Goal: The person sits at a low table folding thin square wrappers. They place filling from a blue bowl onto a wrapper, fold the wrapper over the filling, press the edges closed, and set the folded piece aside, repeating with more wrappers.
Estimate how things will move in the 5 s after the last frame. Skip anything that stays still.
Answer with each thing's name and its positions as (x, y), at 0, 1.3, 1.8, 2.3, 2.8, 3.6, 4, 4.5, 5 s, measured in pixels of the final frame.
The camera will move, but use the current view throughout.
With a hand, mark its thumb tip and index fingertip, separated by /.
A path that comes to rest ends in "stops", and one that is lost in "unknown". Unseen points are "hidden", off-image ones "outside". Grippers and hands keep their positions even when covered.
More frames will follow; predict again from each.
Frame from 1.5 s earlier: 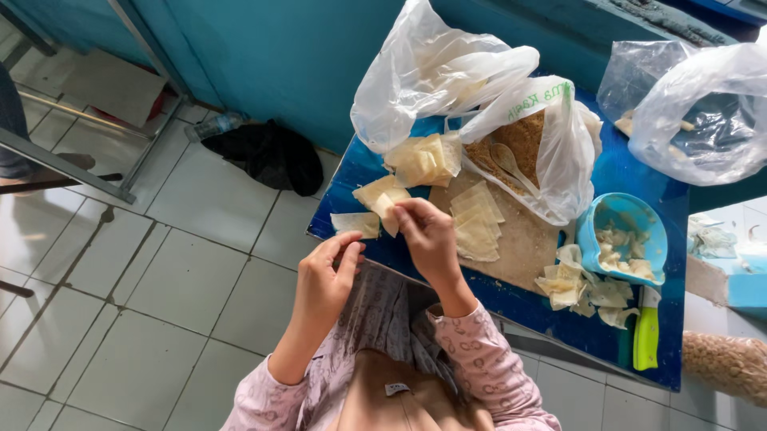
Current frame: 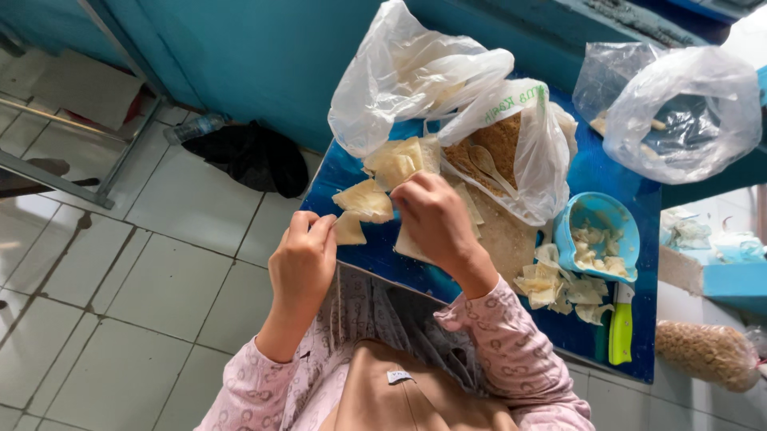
left hand: (334, 226)/(331, 215) (438, 271)/(441, 257) (436, 266)/(438, 258) (435, 264)/(440, 248) (442, 263)/(443, 249) (440, 257)/(440, 245) (436, 242)/(435, 237) (435, 244)/(437, 234) (431, 241)/(435, 223)
right hand: (394, 205)/(397, 199) (466, 279)/(468, 278) (510, 277)/(520, 268) (573, 281)/(586, 274) (488, 277)/(456, 236) (488, 260)/(463, 225) (494, 256)/(469, 222) (532, 263)/(514, 233) (558, 278)/(566, 270)

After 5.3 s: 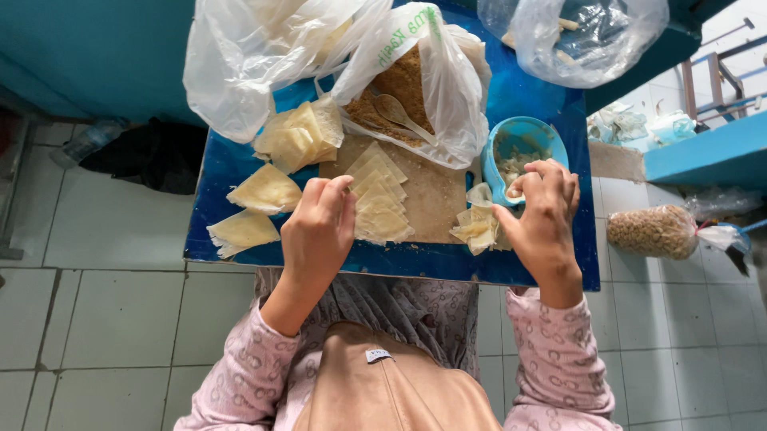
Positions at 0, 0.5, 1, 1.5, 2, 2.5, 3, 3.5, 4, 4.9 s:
small translucent plastic spoon: (399, 116) (399, 116) (399, 116) (399, 116) (399, 116) (399, 116) (399, 116) (394, 111) (409, 107) (398, 88)
thin square wrapper: (386, 226) (386, 226) (386, 226) (386, 226) (386, 226) (382, 225) (432, 224) stops
left hand: (351, 196)/(347, 181) (359, 185)/(355, 185) (358, 190)/(361, 170) (357, 192)/(362, 168) (354, 194)/(360, 171) (356, 201)/(348, 201) (367, 216)/(360, 208) (404, 227)/(400, 229) (401, 229)/(402, 220) (411, 229)/(415, 216)
right hand: (498, 210)/(514, 195) (424, 188)/(384, 158) (429, 170)/(397, 141) (427, 169)/(403, 147) (522, 246)/(513, 201) (404, 229)/(407, 197) (466, 197)/(464, 193) (418, 129)/(426, 128) (431, 109)/(430, 110) (416, 98)/(415, 95)

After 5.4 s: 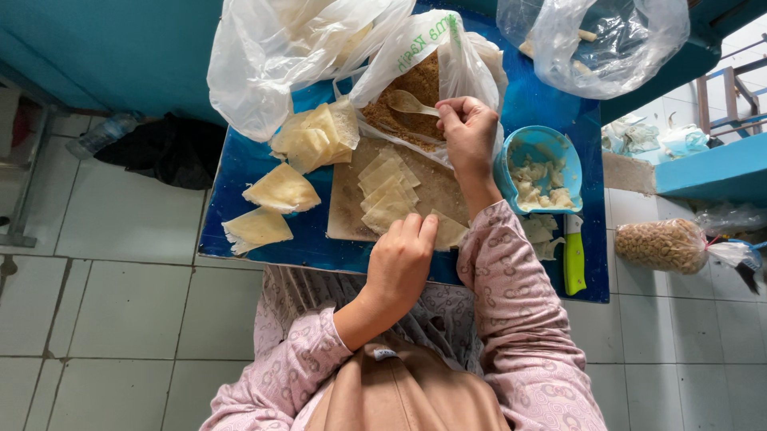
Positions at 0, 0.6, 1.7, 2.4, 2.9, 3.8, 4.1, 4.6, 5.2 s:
small translucent plastic spoon: (413, 104) (453, 163) (460, 235) (415, 126) stops
left hand: (423, 240)/(432, 216) (422, 244)/(424, 215) (420, 228)/(419, 192) (431, 230)/(433, 205) (430, 232)/(424, 229) (422, 240)/(430, 227) (425, 249)/(429, 234) (431, 228)/(424, 225) (432, 220)/(423, 216)
right hand: (441, 102)/(436, 103) (495, 173)/(489, 170) (492, 253)/(494, 244) (469, 165)/(465, 137) (455, 226)/(458, 224) (448, 249)/(447, 235) (444, 231)/(448, 230) (440, 229)/(446, 226) (445, 223)/(445, 220)

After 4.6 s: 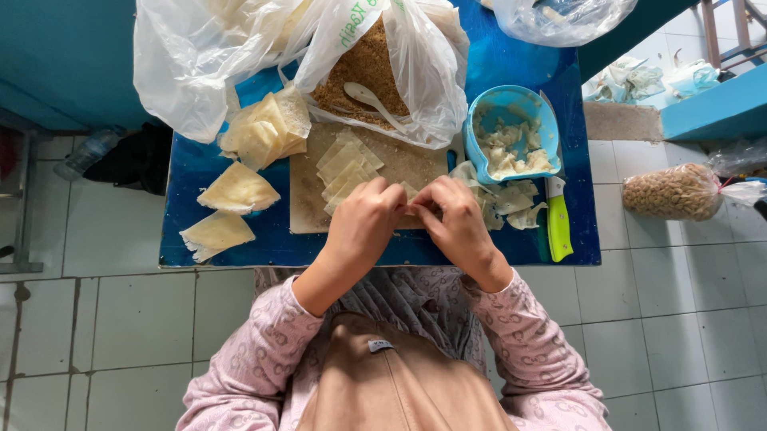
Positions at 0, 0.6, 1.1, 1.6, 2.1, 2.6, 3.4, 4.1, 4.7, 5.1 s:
small translucent plastic spoon: (372, 102) (372, 102) (372, 102) (372, 102) (372, 102) (372, 102) (372, 102) (372, 102) (370, 95) (379, 81)
thin square wrapper: (354, 202) (354, 202) (354, 202) (354, 202) (354, 202) (354, 202) (354, 202) (404, 201) (410, 201) (410, 201)
left hand: (403, 207)/(395, 205) (404, 199)/(394, 196) (404, 212)/(397, 207) (391, 201)/(392, 189) (393, 214)/(400, 189) (352, 197)/(362, 151) (329, 169)/(323, 164) (333, 175)/(329, 169) (397, 210)/(390, 205) (402, 207)/(406, 189)
right hand: (414, 207)/(420, 203) (417, 200)/(416, 196) (414, 211)/(415, 204) (413, 209)/(410, 200) (418, 207)/(415, 192) (409, 197)/(408, 177) (458, 128)/(455, 127) (441, 211)/(428, 198) (391, 107)/(399, 108) (401, 103)/(405, 97)

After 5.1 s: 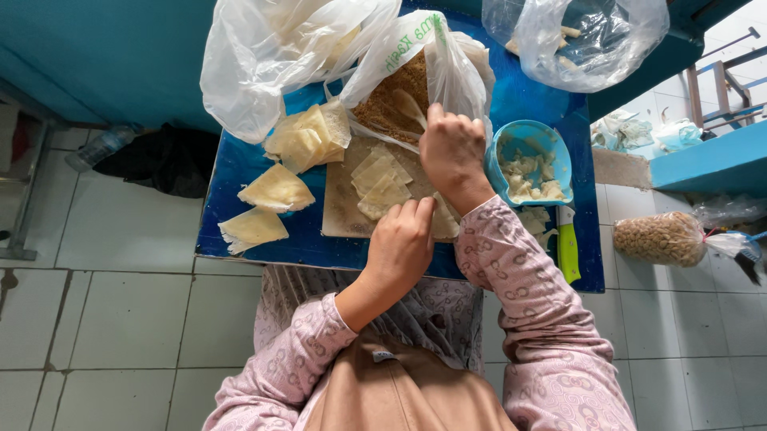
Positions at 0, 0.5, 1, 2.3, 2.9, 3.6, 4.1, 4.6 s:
small translucent plastic spoon: (411, 108) (404, 99) (450, 171) (392, 115) stops
left hand: (425, 224)/(431, 207) (422, 220)/(424, 207) (415, 218)/(416, 202) (420, 226)/(423, 185) (417, 227)/(422, 188) (414, 231)/(417, 223) (423, 229)/(416, 220) (416, 231)/(423, 219)
right hand: (429, 130)/(433, 124) (423, 94)/(422, 95) (487, 181)/(481, 176) (450, 233)/(450, 225) (457, 230)/(451, 221) (438, 239)/(434, 223) (433, 233)/(437, 227) (435, 229)/(434, 222)

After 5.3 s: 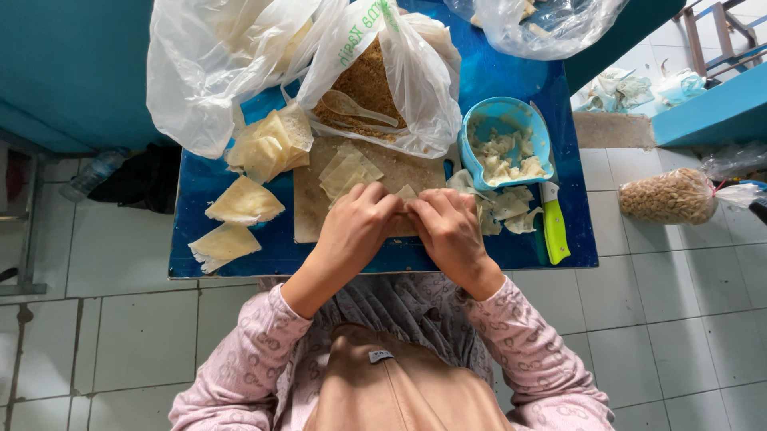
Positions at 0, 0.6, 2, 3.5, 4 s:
small translucent plastic spoon: (355, 109) (355, 109) (355, 109) (350, 103) (367, 87)
thin square wrapper: (405, 199) (404, 205) (412, 181) hidden hidden
thin square wrapper: hidden hidden (363, 205) (398, 208) (406, 207)
left hand: (397, 214)/(393, 209) (400, 211)/(392, 205) (330, 178)/(308, 146) (381, 218)/(371, 209) (387, 215)/(383, 210)
right hand: (411, 214)/(411, 203) (410, 219)/(409, 209) (422, 192)/(420, 177) (376, 120)/(383, 116) (392, 79)/(387, 79)

